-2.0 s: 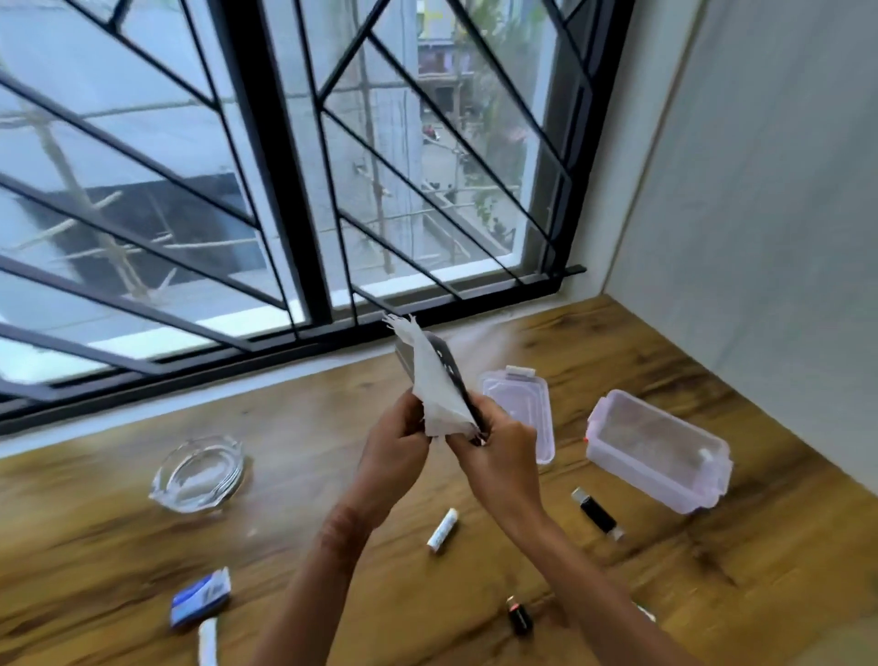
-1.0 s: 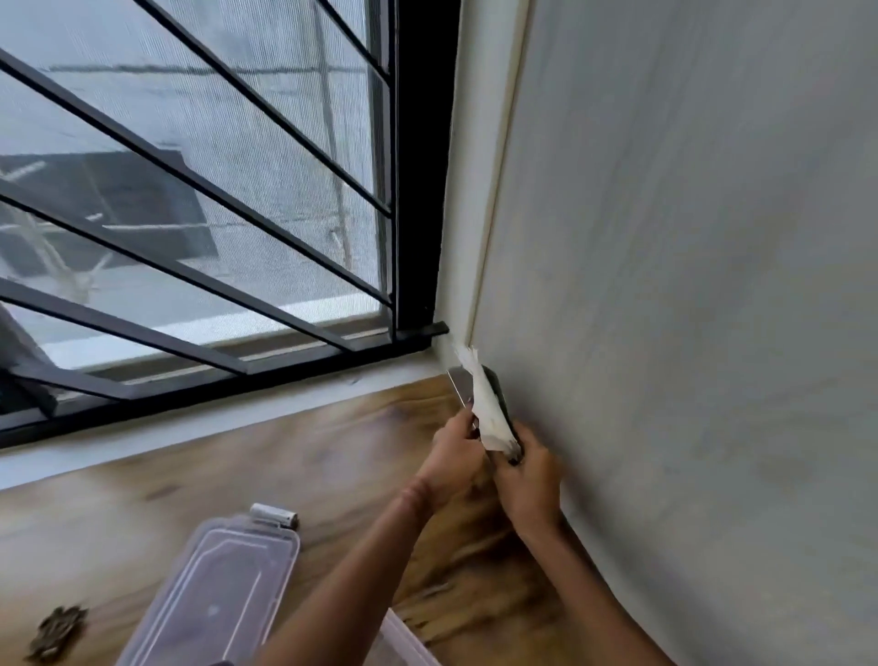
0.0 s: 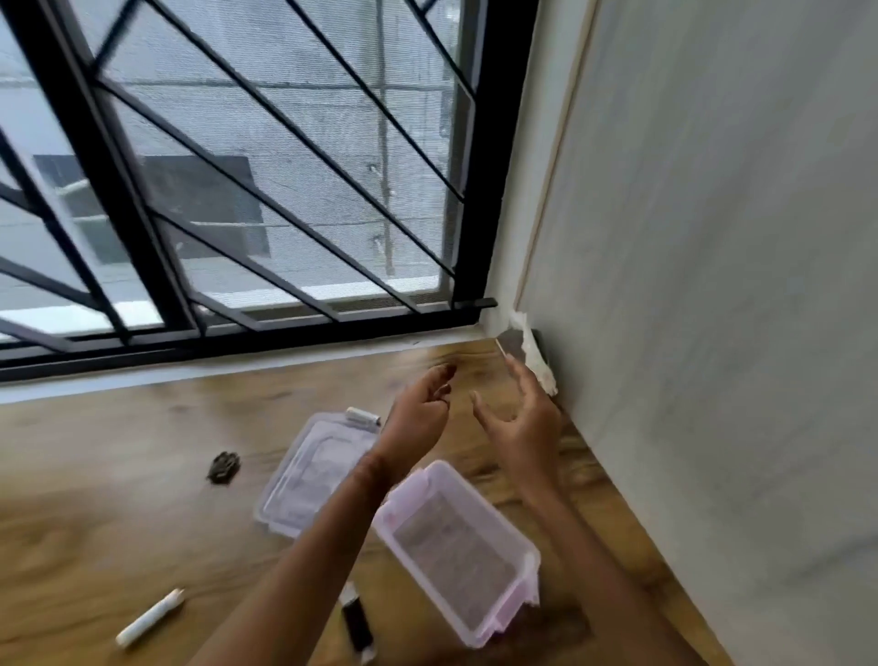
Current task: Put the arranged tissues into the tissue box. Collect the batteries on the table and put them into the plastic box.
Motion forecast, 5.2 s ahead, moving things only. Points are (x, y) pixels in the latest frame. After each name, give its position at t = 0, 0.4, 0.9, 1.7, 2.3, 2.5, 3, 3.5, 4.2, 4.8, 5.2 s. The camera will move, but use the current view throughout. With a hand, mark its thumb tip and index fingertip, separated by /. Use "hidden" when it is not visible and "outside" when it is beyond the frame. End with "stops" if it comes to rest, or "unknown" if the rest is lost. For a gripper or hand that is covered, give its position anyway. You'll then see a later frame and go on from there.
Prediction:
long black USB stick: (357, 622) (357, 622) (357, 622) (357, 622) (357, 622) (357, 622) (357, 622) (357, 622) (357, 622) (357, 622) (339, 630)
left hand: (437, 403)/(450, 364) outside/(229, 604) outside outside outside outside outside outside unknown
right hand: (471, 391)/(506, 352) (231, 660)/(282, 584) outside outside outside outside outside outside outside outside/(324, 645) (340, 652)/(342, 634)

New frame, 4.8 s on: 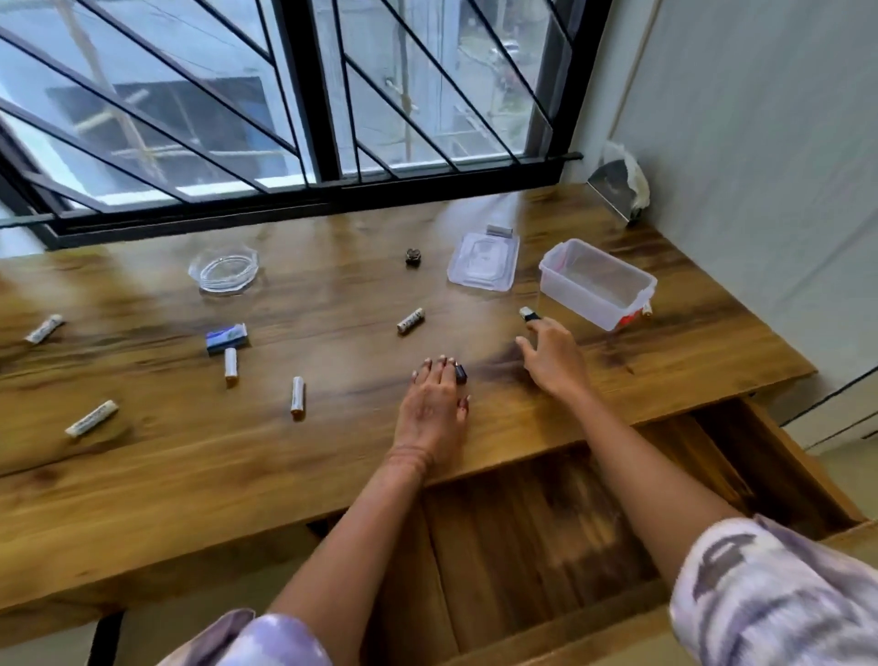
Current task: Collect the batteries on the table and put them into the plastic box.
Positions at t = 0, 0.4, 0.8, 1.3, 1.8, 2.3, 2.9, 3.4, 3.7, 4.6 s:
wooden drawer: (590, 542) (590, 542) (590, 542) (590, 542) (590, 542) (590, 542) (602, 545) (573, 488) (568, 467) (596, 469)
small black USB adapter: (460, 373) (458, 372) (448, 410) (433, 568) (431, 576) (446, 608) (446, 608) hidden hidden hidden
long black USB stick: (530, 317) (528, 323) (505, 372) (478, 539) (464, 554) (482, 598) (482, 598) hidden hidden hidden
left hand: (464, 389)/(448, 346) (459, 373)/(455, 354) (454, 413)/(446, 395) (437, 567)/(422, 531) (417, 577)/(420, 556) (443, 649)/(419, 606) (477, 663)/(406, 594) (429, 571)/(384, 462) (407, 521)/(381, 456) (391, 438)/(336, 405)
right hand: (519, 335)/(529, 319) (537, 325)/(530, 325) (498, 379)/(492, 366) (477, 550)/(475, 536) (473, 557)/(471, 551) (502, 613)/(502, 572) (539, 632)/(546, 554) (504, 538)/(502, 452) (500, 488)/(484, 425) (423, 445)/(441, 376)

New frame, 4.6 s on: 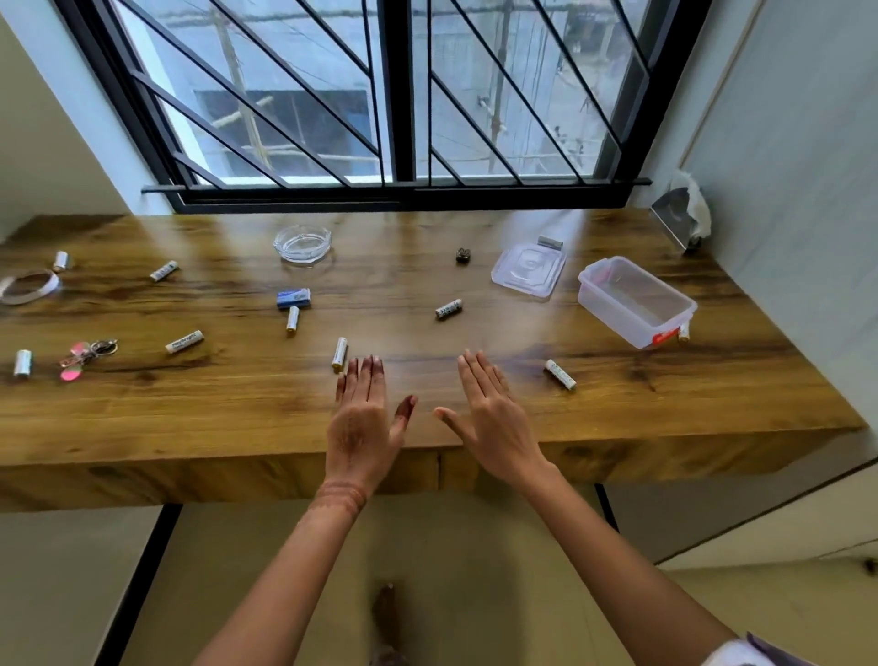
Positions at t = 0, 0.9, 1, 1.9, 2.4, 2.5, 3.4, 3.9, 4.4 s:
glass ashtray: (303, 243) (303, 243) (305, 243) (483, 192) (634, 214) (639, 221) stops
left hand: (408, 400)/(368, 362) (295, 267)/(267, 238) (293, 267)/(271, 238) (473, 217)/(458, 181) (611, 230)/(615, 202) (614, 232)/(620, 204) (607, 234)/(618, 201) (597, 259)/(602, 246) (593, 277)/(612, 265)
right hand: (434, 408)/(462, 354) (307, 260)/(338, 227) (309, 262)/(332, 232) (478, 215)/(506, 181) (620, 229)/(650, 216) (626, 233)/(655, 223) (628, 237)/(667, 227) (675, 262)/(708, 258) (663, 314)/(694, 302)

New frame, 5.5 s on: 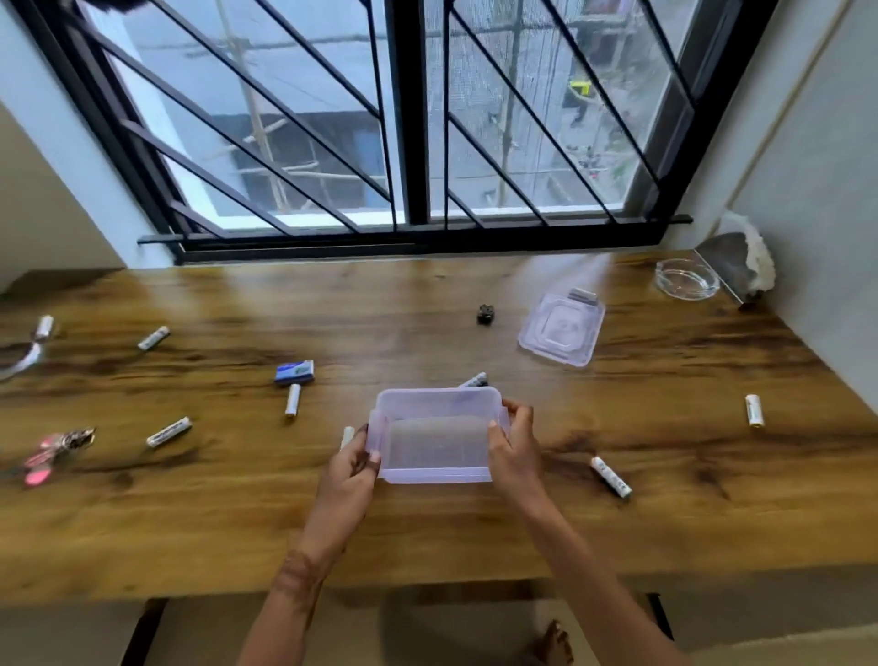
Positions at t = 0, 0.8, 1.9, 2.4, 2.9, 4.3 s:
white battery: (347, 437) (347, 445) (405, 442) stops
white battery: (610, 477) (599, 474) (419, 452) stops
white battery: (292, 401) (292, 401) (292, 401) (315, 397) (440, 435) hidden
white battery: (473, 380) (473, 380) (473, 380) (467, 374) (455, 439) hidden
white battery: (753, 409) (753, 409) (753, 409) (753, 409) (753, 409) (607, 387)
left hand: (378, 450)/(377, 419) (361, 452)/(334, 443) (346, 391)/(333, 387) (319, 398)/(307, 409) (449, 428)/(430, 445) (419, 422)/(416, 395)
right hand: (498, 418)/(500, 403) (592, 477)/(600, 455) (467, 374)/(462, 362) (464, 372)/(463, 370) (457, 442)/(462, 449) (606, 403)/(601, 385)

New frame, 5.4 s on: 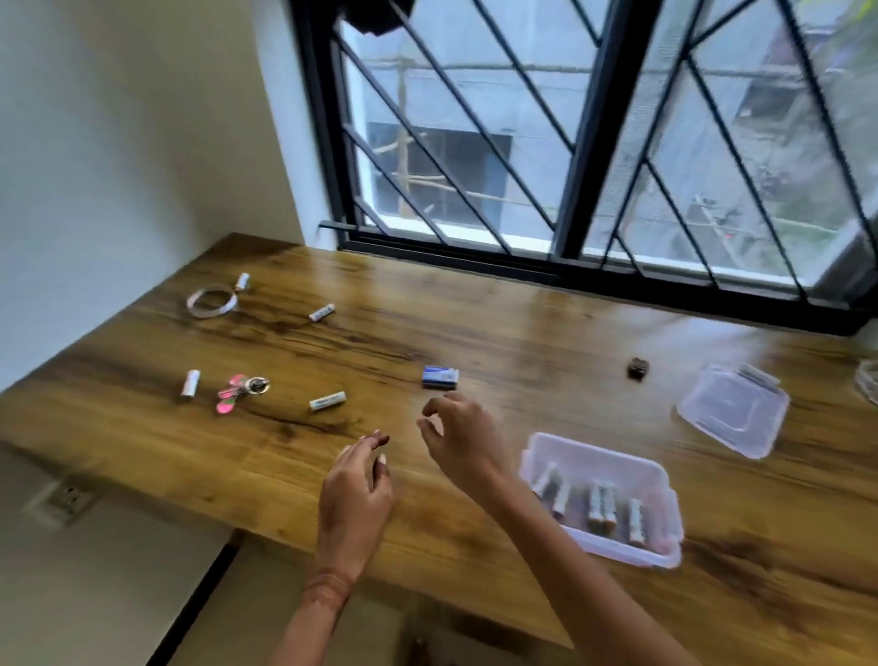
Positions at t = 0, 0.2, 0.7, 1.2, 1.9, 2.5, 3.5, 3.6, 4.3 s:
white battery: (327, 401) (327, 401) (317, 351) (383, 369) (505, 401) (582, 499) hidden hidden hidden
white battery: (322, 312) (322, 312) (322, 312) (313, 317) (516, 395) (595, 498) hidden hidden hidden
white battery: (191, 383) (191, 383) (191, 383) (193, 368) (471, 393) (556, 488) hidden hidden hidden
left hand: (382, 455)/(383, 427) (313, 440)/(315, 416) (192, 393)/(171, 386) (193, 367)/(186, 367) (476, 387)/(473, 384) (549, 445)/(551, 446) (171, 299)/(178, 300) (150, 303)/(158, 304) (172, 309)/(183, 307)
right hand: (421, 412)/(424, 411) (340, 411)/(335, 390) (320, 354)/(313, 346) (314, 312)/(308, 307) (495, 385)/(504, 366) (582, 477)/(594, 471) (220, 283)/(225, 268) (219, 281)/(219, 257) (244, 290)/(243, 286)

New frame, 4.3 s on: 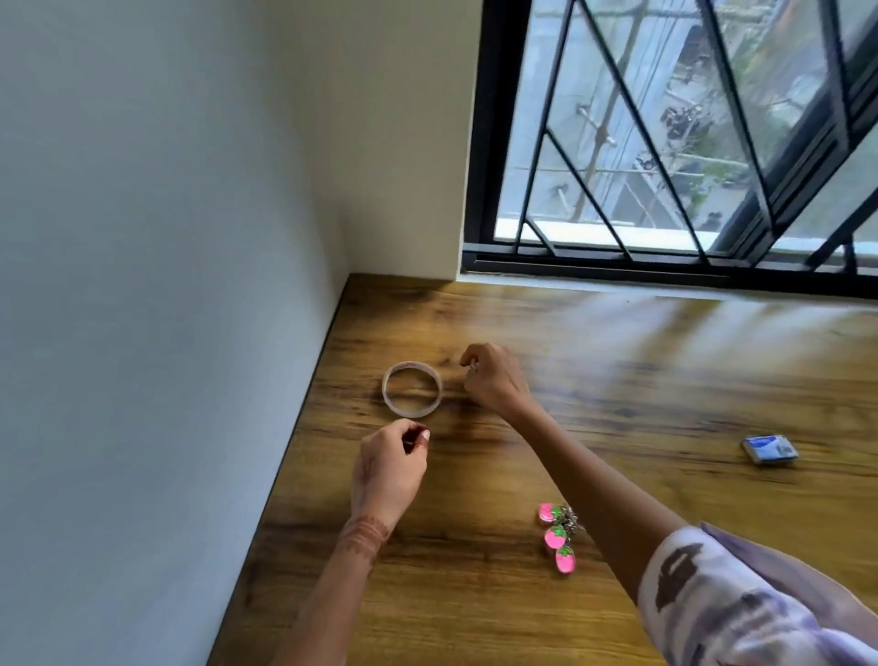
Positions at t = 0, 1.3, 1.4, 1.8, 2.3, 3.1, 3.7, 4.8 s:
white battery: (468, 363) outside outside hidden hidden hidden hidden hidden
left hand: (425, 426)/(420, 415) outside outside outside outside outside outside outside
right hand: (475, 371)/(463, 362) outside outside outside outside outside outside outside

